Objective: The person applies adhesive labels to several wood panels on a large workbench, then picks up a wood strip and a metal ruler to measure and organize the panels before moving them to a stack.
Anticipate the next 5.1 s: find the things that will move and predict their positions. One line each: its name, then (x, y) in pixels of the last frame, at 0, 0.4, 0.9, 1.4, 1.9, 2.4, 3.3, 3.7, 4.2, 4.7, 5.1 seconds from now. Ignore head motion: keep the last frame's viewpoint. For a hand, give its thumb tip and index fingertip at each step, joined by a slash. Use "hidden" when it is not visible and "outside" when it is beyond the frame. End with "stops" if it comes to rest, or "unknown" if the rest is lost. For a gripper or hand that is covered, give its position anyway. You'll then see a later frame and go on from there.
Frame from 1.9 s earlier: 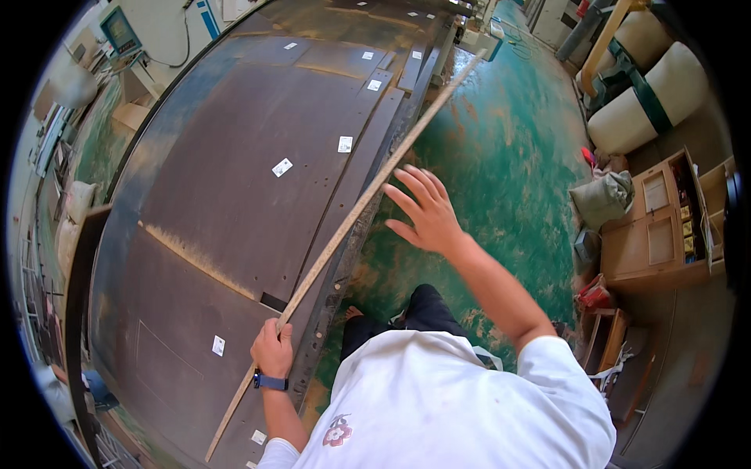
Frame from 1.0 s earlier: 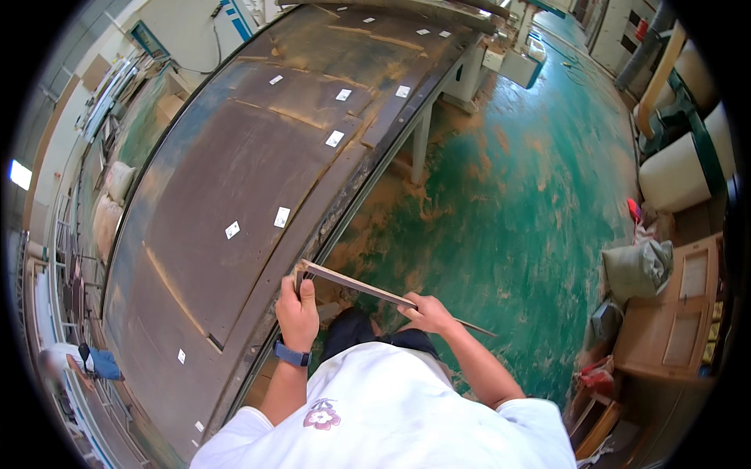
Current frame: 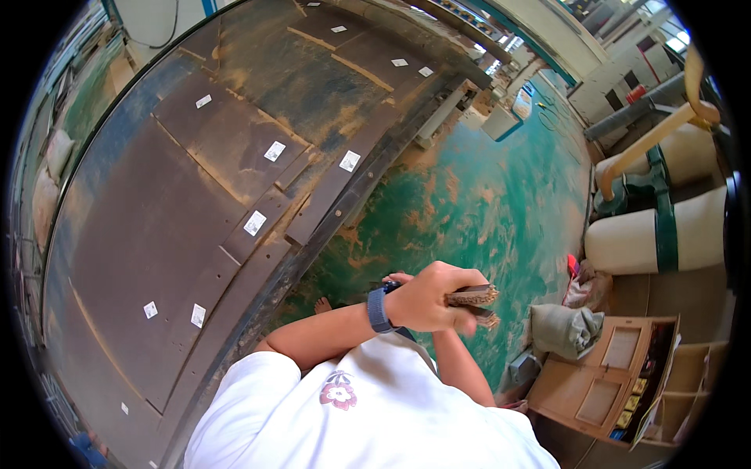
long thin plywood offcut strips: (474, 303) (431, 183) (444, 212) (482, 204) (364, 67) (292, 116) (371, 415) (380, 451) outside outside outside
small wood scrap: (293, 171) (293, 171) (293, 171) (301, 179) (313, 110) (334, 119) hidden hidden hidden hidden hidden
long narrow brown panel with label: (209, 346) (209, 346) (209, 346) (209, 346) (209, 346) (209, 346) (209, 346) (209, 346) (209, 346) (209, 346) (156, 408)
left hand: (478, 326)/(481, 300) (442, 167)/(430, 147) (301, 190)/(297, 176) (314, 185)/(303, 174) (312, 115)/(313, 119) (342, 107)/(320, 116) (369, 431)/(369, 431) outside outside outside outside
right hand: (407, 287)/(405, 276) (412, 234)/(411, 228) (456, 238)/(458, 234) (498, 222)/(497, 216) (377, 83)/(372, 75) (289, 113)/(272, 114) (286, 336)/(265, 338) (205, 399)/(190, 395) (178, 413)/(162, 411) (162, 442)/(146, 444) (157, 459)/(145, 458)

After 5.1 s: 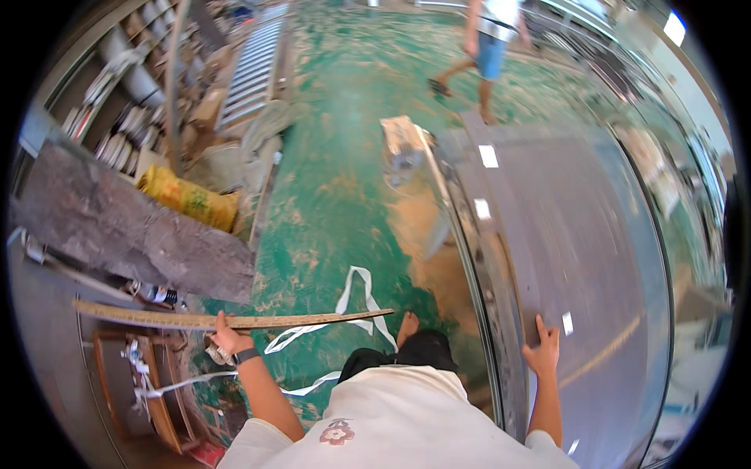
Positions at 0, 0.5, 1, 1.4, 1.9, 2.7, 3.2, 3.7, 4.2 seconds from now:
long thin plywood offcut strips: (235, 321) (215, 249) (221, 141) (244, 79) (251, 38) (265, 18) (252, 27) (265, 22) (292, 26)
long narrow brown panel with label: (516, 303) (478, 210) (449, 166) (432, 128) (413, 93) (391, 46) (361, 20) (314, 16) (295, 26)
left hand: (218, 311)/(215, 315) (215, 239)/(207, 247) (216, 136)/(211, 140) (221, 81)/(221, 82) (237, 39)/(233, 42) (254, 17)/(254, 21) (244, 26)/(241, 29) (259, 19)/(259, 20) (286, 21)/(289, 22)
right hand: (527, 348)/(540, 318) (449, 195)/(457, 163) (409, 126)/(418, 106) (398, 86)/(406, 76) (384, 57)/(391, 53) (369, 24)/(374, 23) (343, 7)/(345, 4) (312, 3)/(305, 3) (290, 17)/(284, 20)

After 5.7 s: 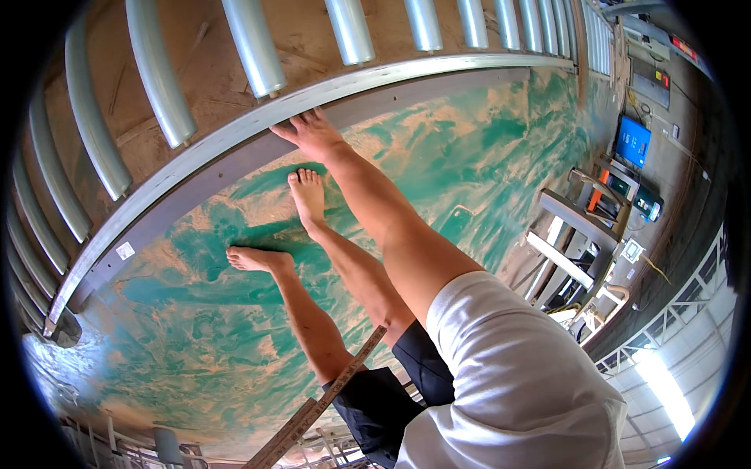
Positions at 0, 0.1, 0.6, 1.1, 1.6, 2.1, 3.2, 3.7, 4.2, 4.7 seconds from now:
long thin plywood offcut strips: (299, 424) (297, 426) outside outside outside outside outside outside outside outside
long narrow brown panel with label: (303, 131) (299, 132) (241, 163) (241, 163) (241, 163) hidden hidden hidden hidden hidden
left hand: (197, 465)/(196, 461) (197, 463)/(195, 459) outside outside outside outside outside outside outside outside
right hand: (299, 135)/(275, 125) (300, 133)/(275, 123) (326, 248)/(305, 224) (180, 272)/(163, 243) (105, 376)/(96, 357) unknown

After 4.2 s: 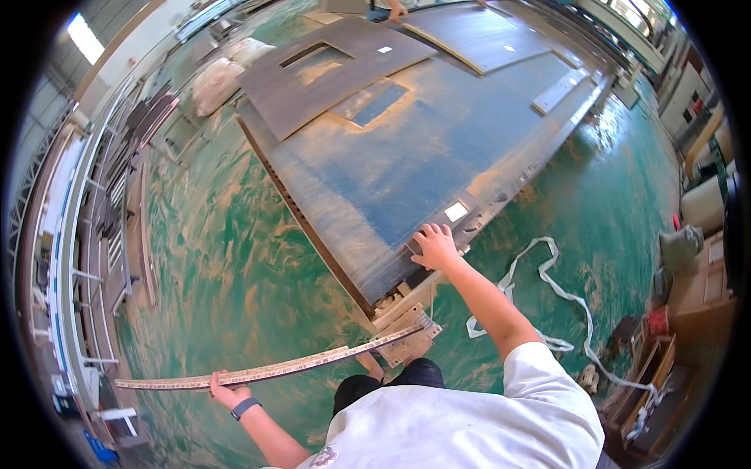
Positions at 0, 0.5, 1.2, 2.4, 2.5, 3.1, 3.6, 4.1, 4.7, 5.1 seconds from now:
long thin plywood offcut strips: (264, 373) (236, 385) (202, 329) (254, 144) (256, 144) (249, 128) (250, 126) (247, 125) (256, 134) (223, 128)
short narrow brown panel with label: (444, 225) (482, 172) (486, 160) (486, 160) (486, 160) (486, 160) (486, 160) (486, 160) (486, 160) hidden
square brown offcut panel: (358, 101) (358, 101) (358, 101) (361, 122) (362, 125) (362, 150) (320, 160) (314, 164) (286, 201) (230, 235)
left hand: (211, 374)/(212, 374) (195, 391)/(196, 390) (170, 330)/(172, 331) (254, 131)/(258, 130) (255, 130)/(259, 129) (250, 120)/(255, 119) (250, 118)/(255, 115) (248, 114)/(253, 111) (259, 121)/(264, 119) (225, 128)/(228, 123)
right hand: (415, 258)/(415, 238) (409, 237)/(408, 223) (343, 243)/(349, 231) (333, 141)/(344, 141) (337, 138)/(348, 137) (373, 111)/(385, 107) (320, 185)/(329, 195) (312, 168)/(331, 168) (271, 240)/(280, 250) (218, 292)/(229, 297)

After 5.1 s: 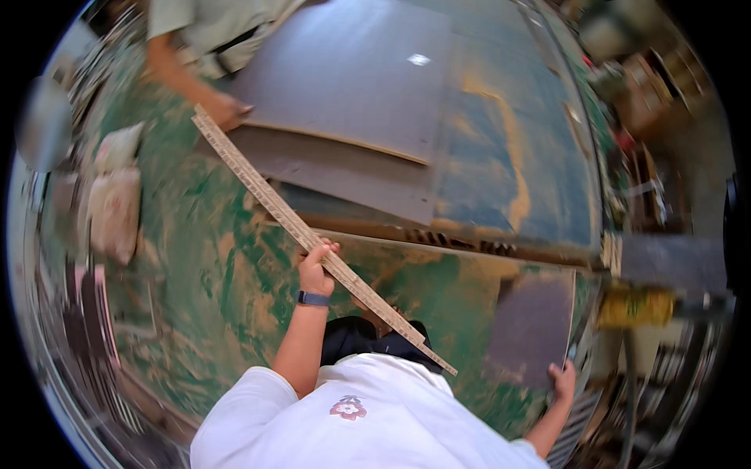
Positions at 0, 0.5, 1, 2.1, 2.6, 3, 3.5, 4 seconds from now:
long thin plywood offcut strips: (319, 250) (181, 323) (113, 303) (129, 85) (177, 78) (211, 42) outside outside
square brown offcut panel: (530, 328) (391, 304) (278, 273) (213, 148) (230, 87) (264, 38) outside outside
left hand: (326, 247)/(318, 237) (185, 316)/(181, 318) (119, 294)/(117, 297) (129, 94)/(128, 91) (164, 93)/(164, 93) (201, 48)/(200, 49) outside outside
right hand: (552, 366)/(556, 358) (471, 374)/(477, 368) (322, 306)/(332, 297) (211, 175)/(219, 178) (229, 100)/(236, 105) (255, 47)/(259, 53) (302, 7)/(307, 11) outside

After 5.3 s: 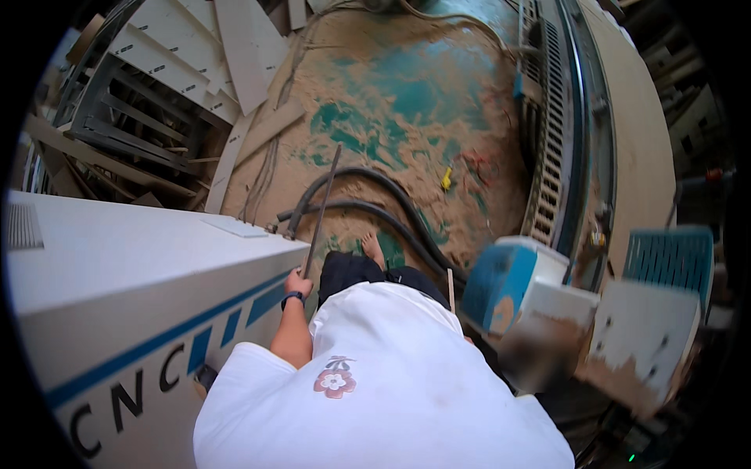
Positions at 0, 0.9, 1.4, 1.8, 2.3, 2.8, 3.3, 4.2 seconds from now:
long thin plywood offcut strips: (310, 256) (279, 176) (272, 178) (251, 179) (199, 178) (62, 90) (92, 80) hidden
square brown offcut panel: (451, 295) (429, 66) outside hidden (91, 72) (91, 72) (91, 72) hidden
left hand: (308, 281)/(301, 270) (278, 158)/(266, 161) (279, 167)/(271, 179) (257, 155)/(249, 168) (202, 119)/(193, 131) unknown
right hand: (455, 338)/(455, 342) (446, 71)/(451, 73) outside unknown

